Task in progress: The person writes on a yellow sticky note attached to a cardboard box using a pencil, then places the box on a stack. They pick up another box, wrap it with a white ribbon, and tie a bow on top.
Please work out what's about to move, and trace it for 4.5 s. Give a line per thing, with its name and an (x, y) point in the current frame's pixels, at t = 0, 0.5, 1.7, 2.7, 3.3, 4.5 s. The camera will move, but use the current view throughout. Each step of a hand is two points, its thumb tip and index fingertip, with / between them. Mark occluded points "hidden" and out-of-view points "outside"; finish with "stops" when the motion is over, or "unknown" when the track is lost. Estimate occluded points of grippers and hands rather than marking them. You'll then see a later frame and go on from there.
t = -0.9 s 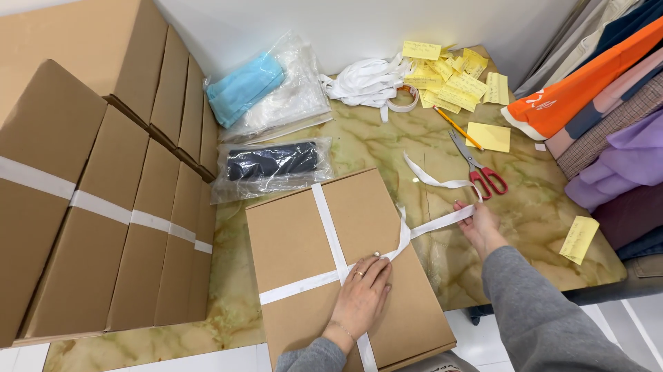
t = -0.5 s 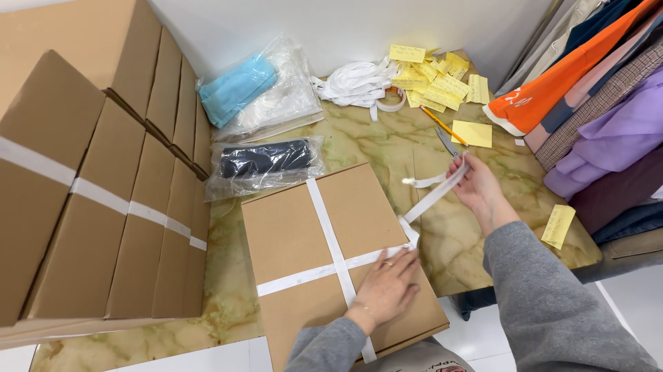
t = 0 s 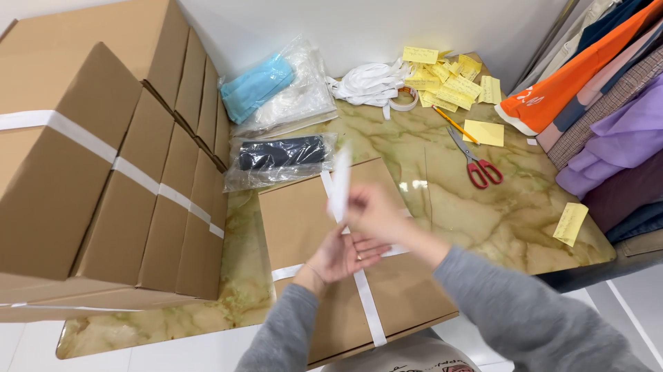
white ribbon: (357, 243) (354, 262) (354, 258) (348, 258) (351, 255) (346, 228)
left hand: (350, 218)/(381, 236) (320, 298)/(334, 298) (329, 244)/(328, 243) (337, 252)/(333, 242) (267, 271)/(271, 274) (335, 163)/(336, 163)
right hand: (334, 211)/(332, 201) (310, 286)/(303, 265) (363, 239)/(367, 236) (344, 242)/(357, 239) (369, 221)/(370, 213) (334, 181)/(330, 181)

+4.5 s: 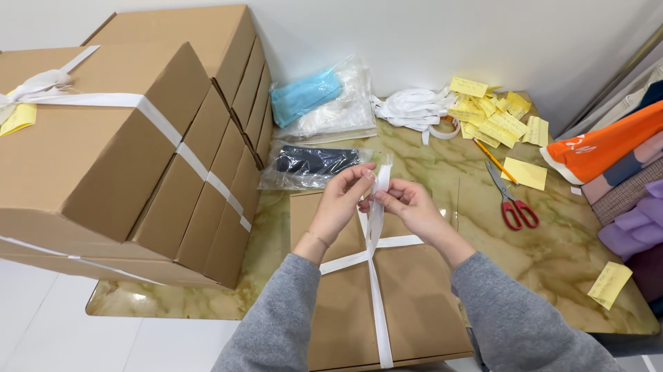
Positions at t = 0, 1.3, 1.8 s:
white ribbon: (372, 240) (370, 264) (371, 265)
left hand: (372, 175)/(373, 175) (342, 261)/(341, 271) (302, 287)/(303, 294)
right hand: (369, 193)/(365, 192) (411, 268)/(415, 269) (419, 256)/(418, 258)

